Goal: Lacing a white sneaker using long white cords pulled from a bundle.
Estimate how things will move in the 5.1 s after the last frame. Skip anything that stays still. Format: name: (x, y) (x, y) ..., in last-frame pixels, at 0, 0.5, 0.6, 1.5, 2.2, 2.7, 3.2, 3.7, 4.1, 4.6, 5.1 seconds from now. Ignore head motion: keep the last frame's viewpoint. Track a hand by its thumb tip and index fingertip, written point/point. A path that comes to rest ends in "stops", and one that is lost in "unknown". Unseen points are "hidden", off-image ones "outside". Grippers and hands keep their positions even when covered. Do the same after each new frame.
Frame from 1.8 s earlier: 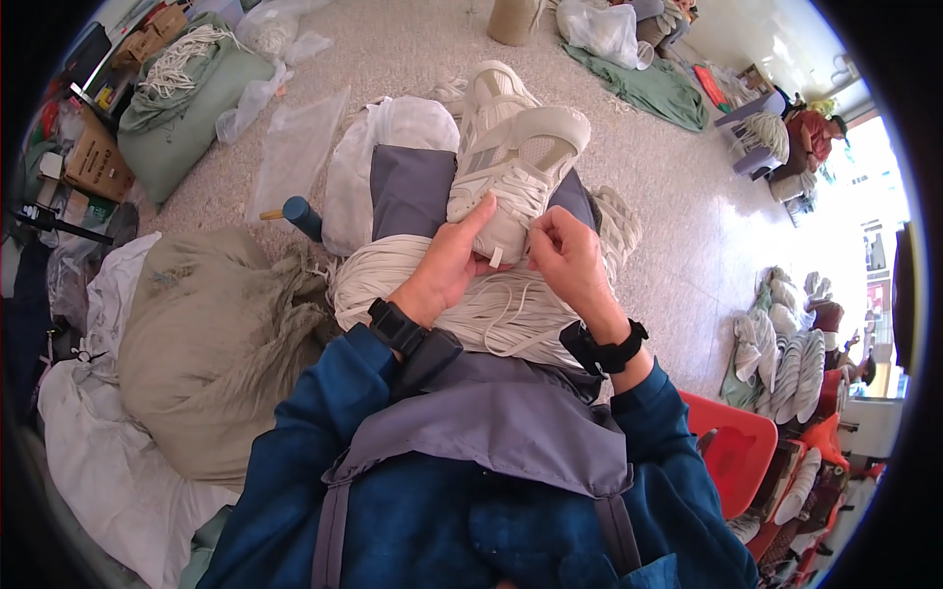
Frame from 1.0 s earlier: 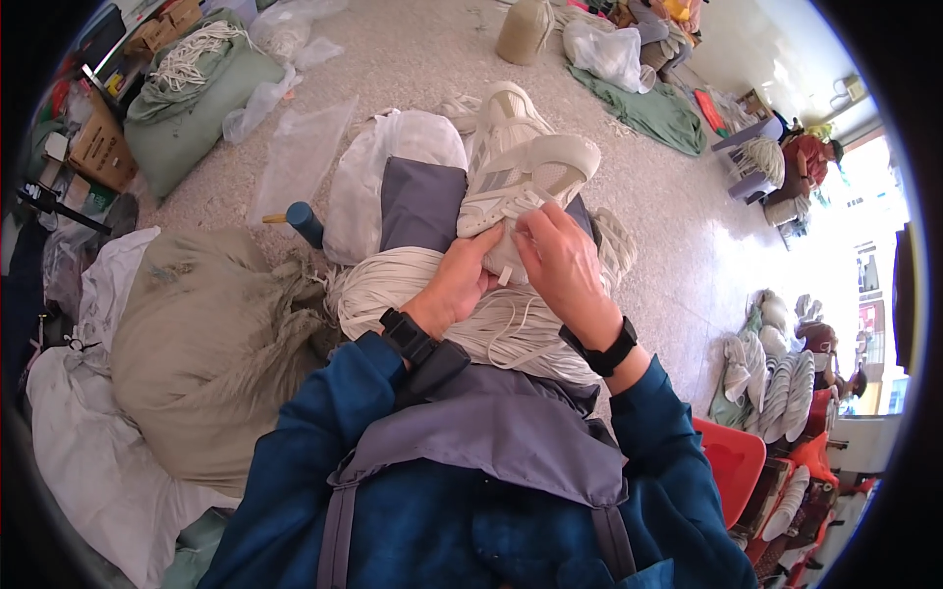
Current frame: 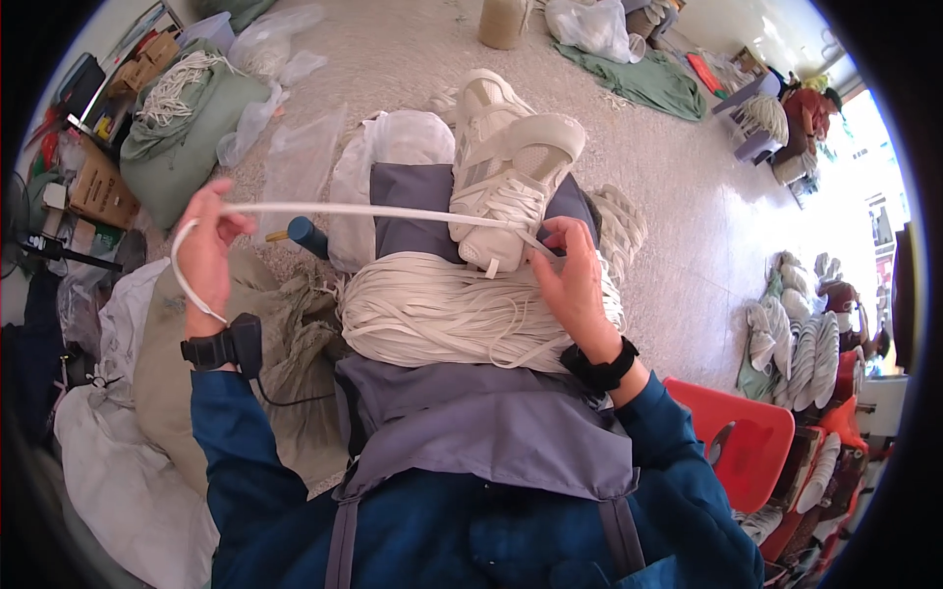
left hand: (206, 200)/(224, 186) (480, 242)/(480, 221) (490, 241)/(489, 222) (277, 182)/(289, 175) (315, 210)/(312, 213) (459, 189)/(467, 186) (466, 212)/(464, 206) (513, 273)/(513, 248) (511, 262)/(517, 227) (505, 247)/(516, 226) (511, 236)/(518, 226)
right hand: (535, 256)/(548, 223) (529, 247)/(535, 242) (531, 245)/(536, 239) (710, 246)/(700, 268) (726, 284)/(720, 277) (527, 269)/(524, 270) (561, 255)/(560, 252) (549, 245)/(548, 239) (546, 244)/(548, 241) (541, 239)/(546, 239) (518, 250)/(536, 251)

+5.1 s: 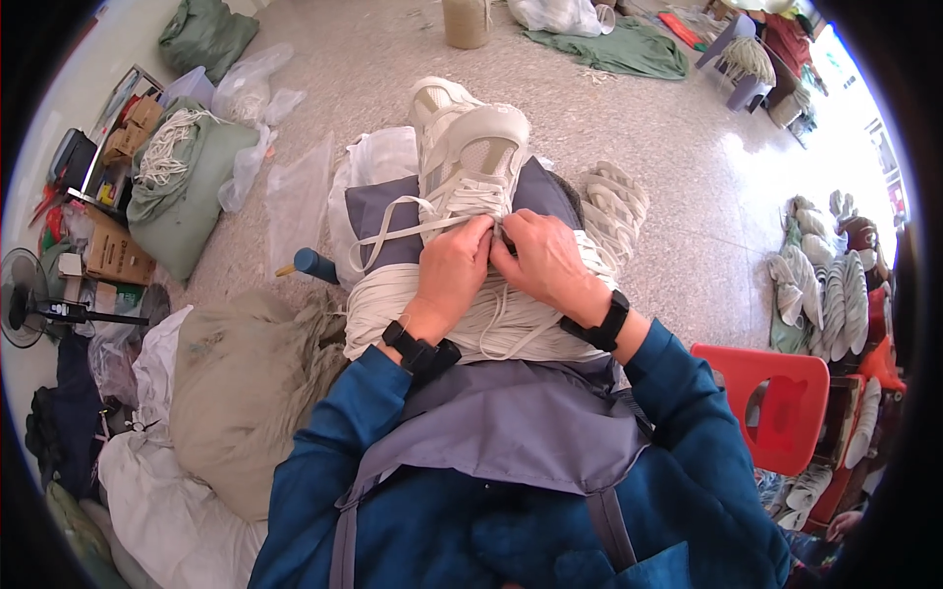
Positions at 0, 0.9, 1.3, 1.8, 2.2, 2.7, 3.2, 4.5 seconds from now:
white shoelace: (473, 211) (475, 217) (476, 210) (469, 220) (469, 222) (467, 222) (458, 193) (479, 207)
left hand: (486, 231)/(491, 220) (468, 254)/(462, 244) (474, 244)/(470, 243) (333, 320)/(330, 320) (340, 329)/(342, 332) (417, 272)/(401, 244) (429, 208)/(426, 189) (425, 191)/(424, 187)
right hand: (496, 244)/(515, 241) (500, 256)/(511, 246) (501, 251)/(510, 233) (504, 247)/(504, 227) (500, 253)/(499, 219) (500, 246)/(510, 223) (494, 234)/(480, 187) (612, 253)/(613, 247)

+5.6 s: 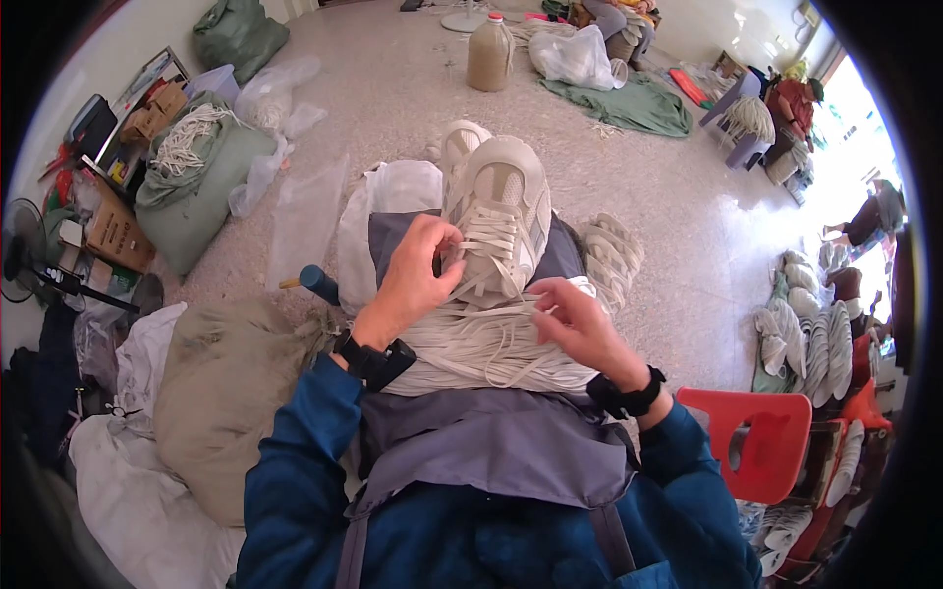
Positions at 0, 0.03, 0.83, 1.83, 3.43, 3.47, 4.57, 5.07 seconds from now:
left hand: (459, 257)/(455, 243) (458, 259)/(455, 244) (469, 258)/(454, 247) (487, 272)/(494, 262) (440, 266)/(450, 263) (444, 267)/(453, 265) (488, 283)/(479, 278) (507, 292)/(507, 259)
right hand: (537, 320)/(537, 295) (528, 322)/(529, 296) (507, 306)/(496, 312) (518, 291)/(514, 284) (613, 268)/(602, 257) (595, 274)/(584, 266) (536, 277)/(538, 273) (534, 271)/(538, 271)

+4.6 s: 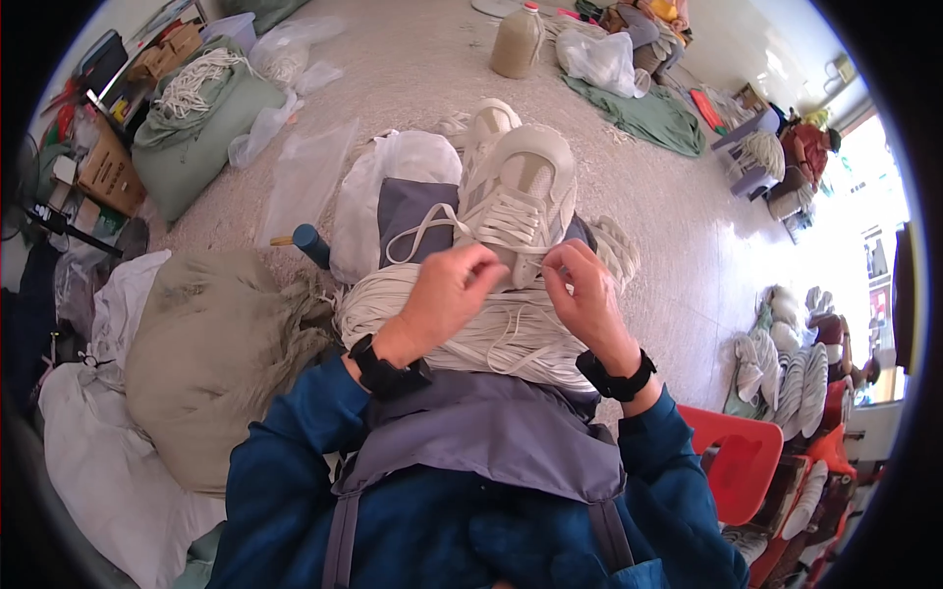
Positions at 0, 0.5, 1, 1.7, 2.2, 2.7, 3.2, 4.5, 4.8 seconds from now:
white shoelace: (507, 239) (509, 228) (511, 224) (500, 230) (498, 227) (510, 229) (511, 238) (504, 229) (500, 217)
left hand: (500, 269)/(491, 262) (517, 281)/(522, 248) (513, 251)/(520, 239) (470, 271)/(470, 269) (351, 264)/(345, 261) (489, 265)/(491, 248) (491, 259)/(490, 253) (473, 242)/(471, 221) (467, 234)/(465, 227)
right hand: (549, 270)/(551, 267) (548, 264)/(552, 264) (542, 252)/(547, 244) (549, 262)/(564, 239) (527, 255)/(530, 228) (530, 271)/(534, 260) (537, 277)/(549, 274) (517, 267)/(535, 236) (498, 262)/(500, 247)

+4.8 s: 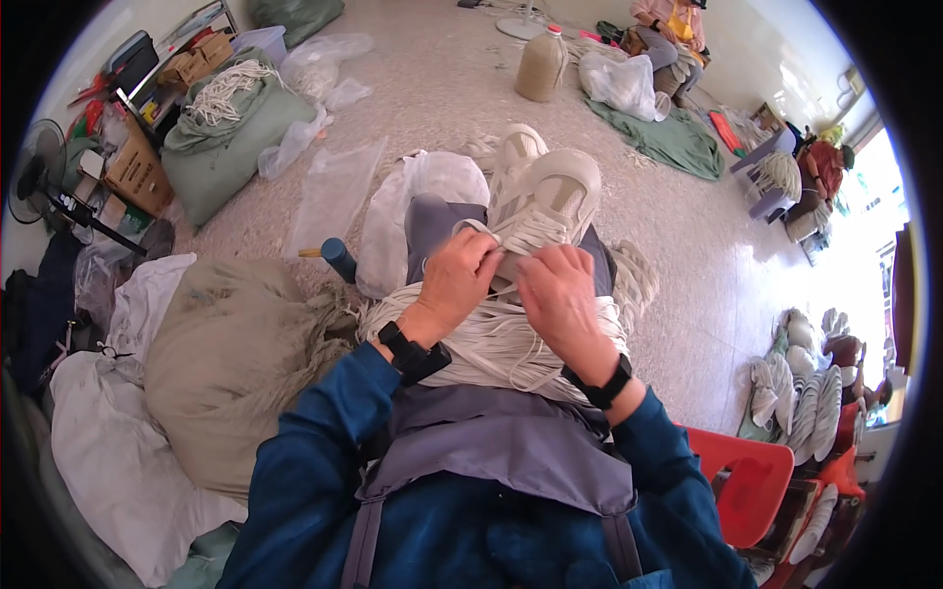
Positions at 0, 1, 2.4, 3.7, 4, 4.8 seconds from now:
white shoelace: (528, 239) (533, 257) (533, 250) (535, 257) stops
left hand: (496, 253)/(494, 247) (501, 246)/(505, 244) (526, 274)/(533, 266) (486, 262)/(489, 266) (498, 254)/(499, 256) (471, 232)/(468, 238)
right hand: (525, 282)/(528, 267) (600, 305)/(606, 292) (535, 341)/(537, 337) (766, 233)/(758, 247) (763, 268)/(754, 263) (584, 310)/(577, 312)

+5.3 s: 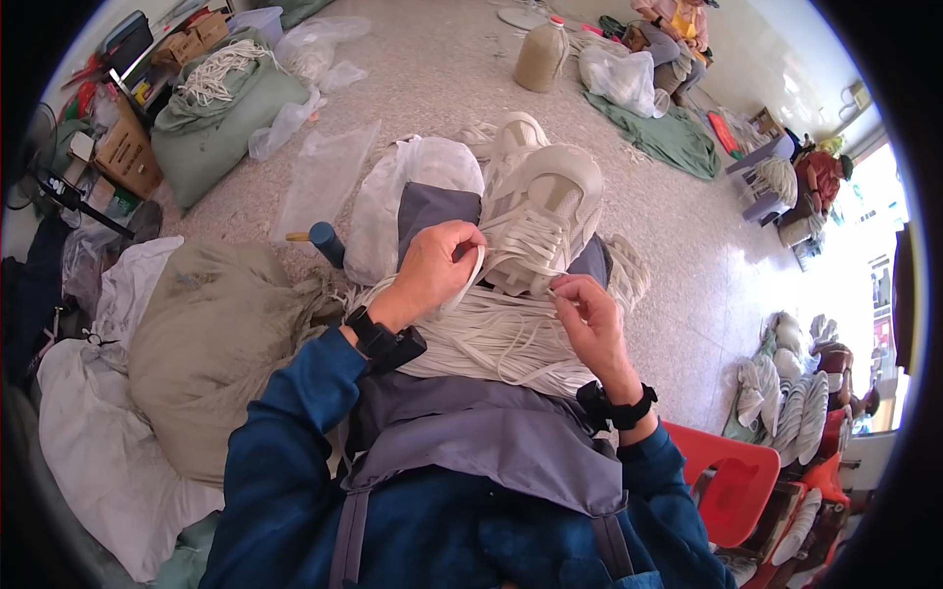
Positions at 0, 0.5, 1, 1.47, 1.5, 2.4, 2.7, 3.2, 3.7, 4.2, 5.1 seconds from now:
white sneaker: (541, 218) (541, 218) (541, 213) (539, 210) (539, 211) (539, 217) (539, 217) (539, 217) (539, 217) (538, 191) (535, 187)
white shoelace: (526, 252) (522, 250) (524, 243) (527, 239) (527, 238) (524, 251) (522, 251) (523, 253) (520, 252) (516, 220) (527, 228)
left hand: (481, 250)/(481, 248) (471, 241)/(467, 235) (532, 308)/(536, 269) (524, 272)/(532, 271) (523, 272)/(530, 271) (423, 286)/(423, 285) (435, 269)/(435, 266) (429, 253)/(434, 263) (475, 295)/(472, 274) (490, 229)/(489, 205) (482, 230)/(480, 218)
right hand: (558, 300)/(557, 298) (562, 281)/(563, 280) (547, 291)/(553, 283) (538, 289)/(551, 275) (537, 290)/(550, 275) (567, 273)/(583, 253) (568, 271)/(574, 268) (540, 289)/(554, 280) (546, 282)/(556, 264) (547, 237)/(532, 215) (611, 283)/(611, 281)

